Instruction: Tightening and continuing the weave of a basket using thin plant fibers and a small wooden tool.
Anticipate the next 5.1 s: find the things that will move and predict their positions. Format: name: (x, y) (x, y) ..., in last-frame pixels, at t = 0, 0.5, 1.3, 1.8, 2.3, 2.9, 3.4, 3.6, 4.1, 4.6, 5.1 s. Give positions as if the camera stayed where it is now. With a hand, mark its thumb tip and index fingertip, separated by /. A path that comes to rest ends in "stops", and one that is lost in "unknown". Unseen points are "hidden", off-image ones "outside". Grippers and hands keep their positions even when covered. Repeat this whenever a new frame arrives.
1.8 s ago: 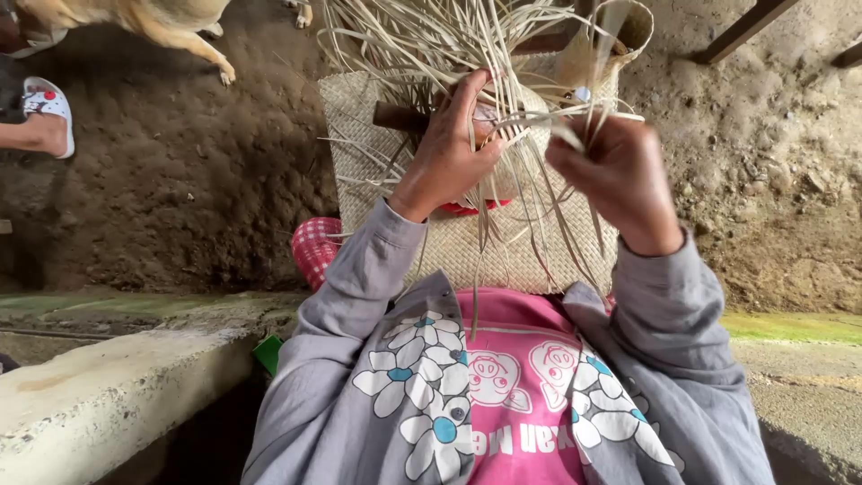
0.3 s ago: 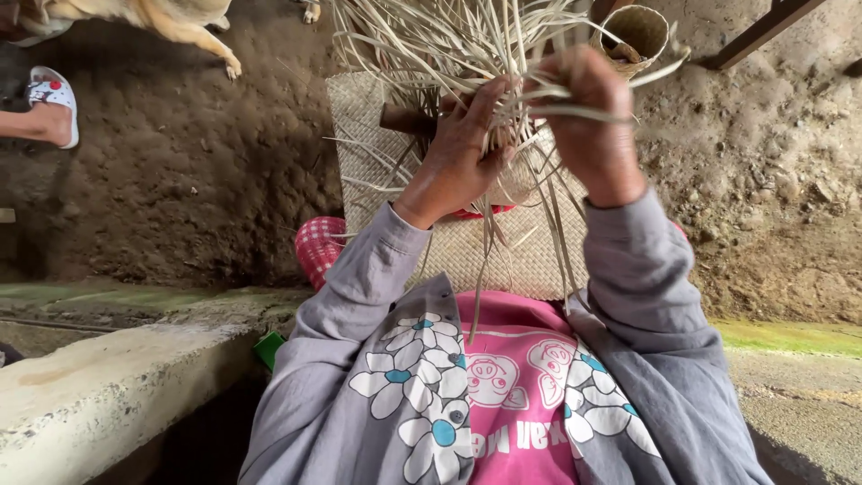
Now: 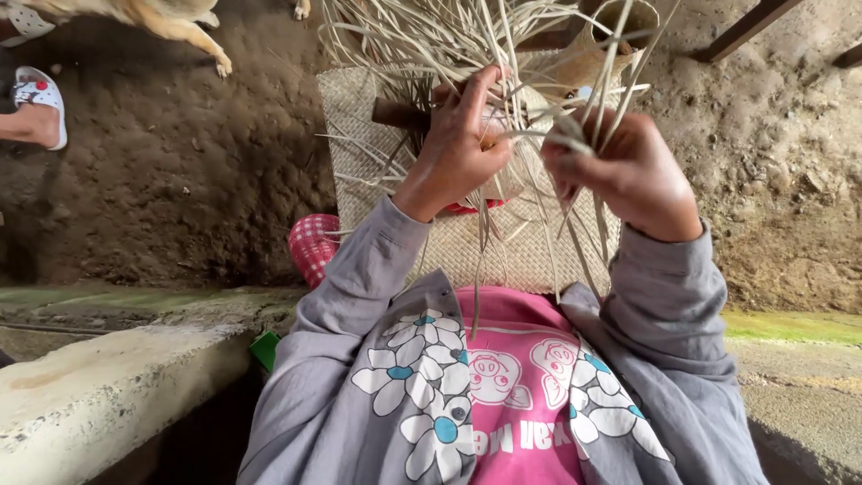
left hand: (496, 141)/(501, 75) (491, 142)/(498, 71) (516, 136)/(506, 65) (511, 131)/(510, 73) (511, 133)/(503, 64) (519, 133)/(506, 60) (529, 137)/(509, 68) (524, 133)/(519, 65) (524, 139)/(503, 59) (513, 127)/(509, 48) (506, 123)/(517, 50)
right hand: (553, 166)/(551, 154) (534, 172)/(540, 193) (514, 115)/(512, 102) (542, 90)/(540, 95) (527, 160)/(532, 174) (532, 113)/(544, 136) (522, 97)/(527, 97) (532, 102)/(525, 97) (527, 89)/(522, 73) (546, 145)/(561, 144) (544, 119)/(535, 130)

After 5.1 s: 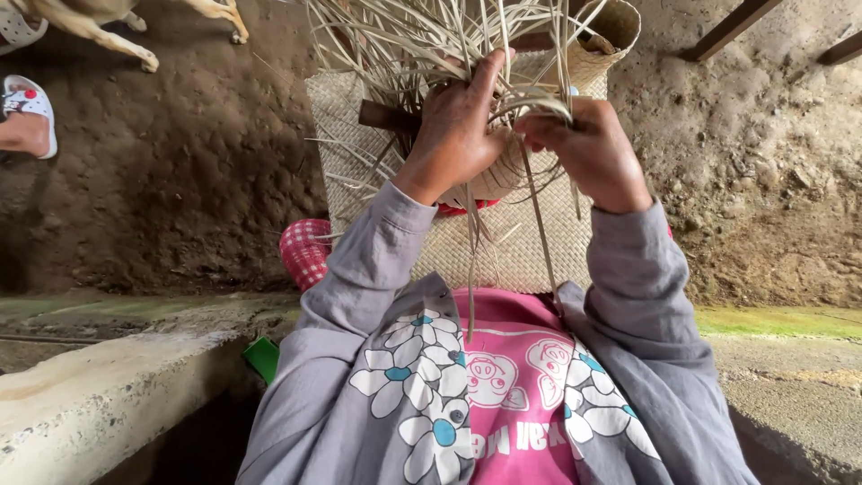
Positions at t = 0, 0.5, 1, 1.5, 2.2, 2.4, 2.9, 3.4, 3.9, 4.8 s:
left hand: (494, 126)/(501, 54) (511, 118)/(491, 38) (498, 125)/(506, 36) (491, 123)/(517, 34) (513, 124)/(510, 22) (540, 137)/(509, 19) (508, 125)/(495, 41) (511, 127)/(493, 15) (504, 124)/(505, 21) (512, 121)/(492, 20)
right hand: (530, 122)/(521, 133) (521, 94)/(522, 91) (501, 118)/(504, 95) (510, 102)/(510, 82) (517, 124)/(517, 114) (511, 138)/(516, 118) (497, 92)/(498, 92) (506, 158)/(512, 146) (525, 143)/(523, 149) (529, 86)/(532, 69)

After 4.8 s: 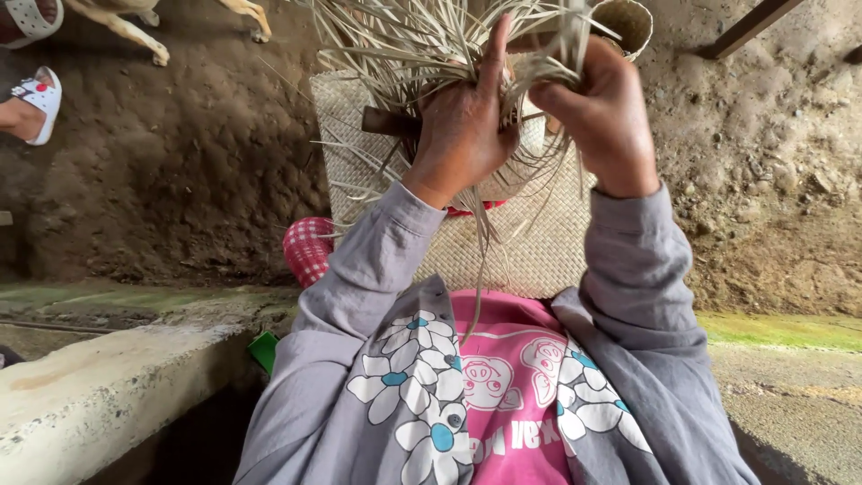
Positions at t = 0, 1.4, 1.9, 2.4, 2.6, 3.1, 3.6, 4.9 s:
partly woven straw basket with loose fibers: (480, 143) (483, 144) (475, 148) (481, 148) (481, 148) (468, 151) (467, 157) (484, 193)
left hand: (516, 123)/(496, 19) (510, 117)/(514, 19) (527, 60)/outside (332, 17)/outside (379, 138)/(314, 101) (458, 183)/(440, 180) (443, 188)/(430, 195) (400, 219)/(397, 224)
right hand: (533, 88)/(535, 71) (575, 138)/(603, 90) (504, 196)/(537, 148) (665, 177)/(634, 174) (578, 161)/(572, 144) (468, 172)/(466, 161) (487, 171)/(479, 170) (568, 193)/(572, 183)

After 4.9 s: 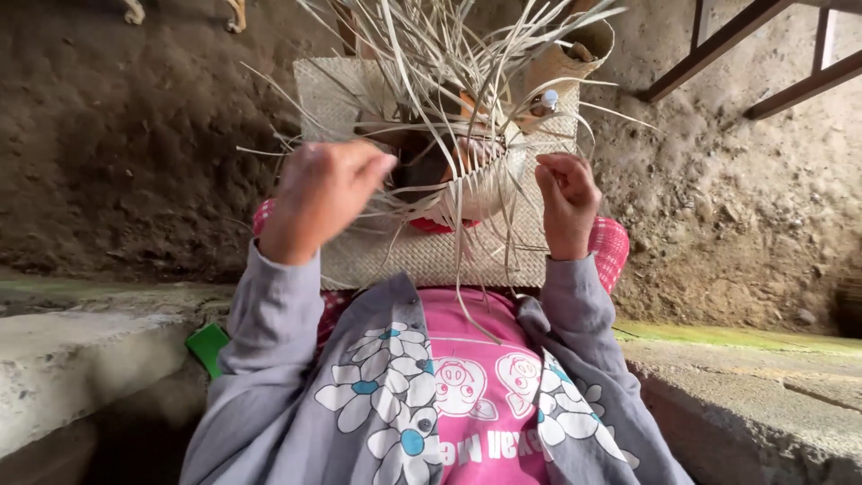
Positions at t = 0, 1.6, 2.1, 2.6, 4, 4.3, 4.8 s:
left hand: (387, 168)/(382, 175) (501, 144)/(501, 146) (473, 160)/(482, 156) (505, 142)/(495, 145) (393, 157)/(388, 185) (254, 151)/(267, 155) (447, 175)/(438, 178)
right hand: (539, 167)/(542, 158) (546, 148)/(534, 155) (506, 116)/(502, 118) (486, 128)/(489, 116) (494, 154)/(493, 158) (494, 155)/(493, 158) (488, 151)/(492, 148)

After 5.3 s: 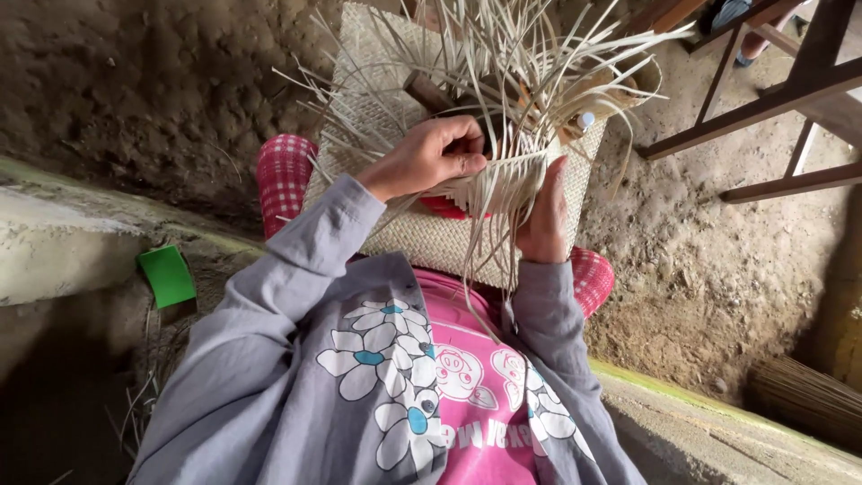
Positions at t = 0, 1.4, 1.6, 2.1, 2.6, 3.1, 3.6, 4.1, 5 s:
partly woven straw basket with loose fibers: (485, 164) (491, 158) (488, 153) (498, 148) (492, 146) (499, 153) (495, 152) (478, 151) (476, 159)
left hand: (488, 166)/(481, 158) (498, 146)/(499, 152) (548, 186)/(597, 152) (504, 267)/(575, 184) (510, 211)/(531, 198) (496, 154)/(481, 156) (492, 164)/(480, 155) (491, 169)/(489, 148) (490, 165)/(476, 158)
right hand: (567, 146)/(542, 151) (559, 223)/(489, 220) (574, 232)/(490, 218) (619, 254)/(554, 231) (552, 187)/(545, 178) (556, 183)/(548, 182) (542, 170)/(541, 161) (493, 147)/(497, 140) (486, 218)/(484, 217)

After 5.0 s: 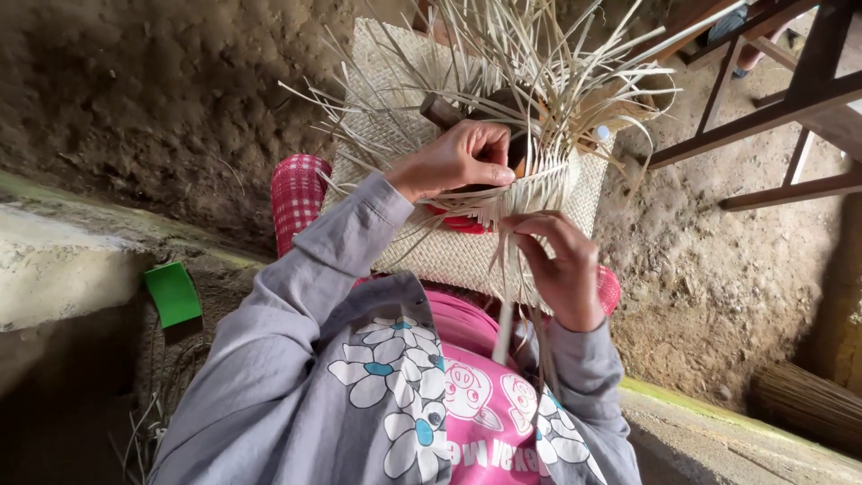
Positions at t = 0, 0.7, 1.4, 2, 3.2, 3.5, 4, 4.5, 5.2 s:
partly woven straw basket with loose fibers: (504, 175) (506, 171) (507, 164) (528, 158) (541, 168) (538, 161) (528, 162) stops
left hand: (518, 181)/(504, 174) (518, 176)/(497, 171) (524, 175)/(501, 172) (513, 176)/(496, 168) (526, 172)/(511, 174) (526, 173)/(512, 173) (522, 175)/(510, 174) (521, 175)/(508, 175) (578, 160)/(591, 152)
right hand: (513, 234)/(512, 234) (593, 214)/(527, 229) (531, 186)/(529, 197) (637, 130)/(615, 132) (564, 184)/(569, 154) (550, 185)/(553, 167) (546, 179)/(548, 158) (537, 189)/(529, 174) (557, 204)/(558, 191)

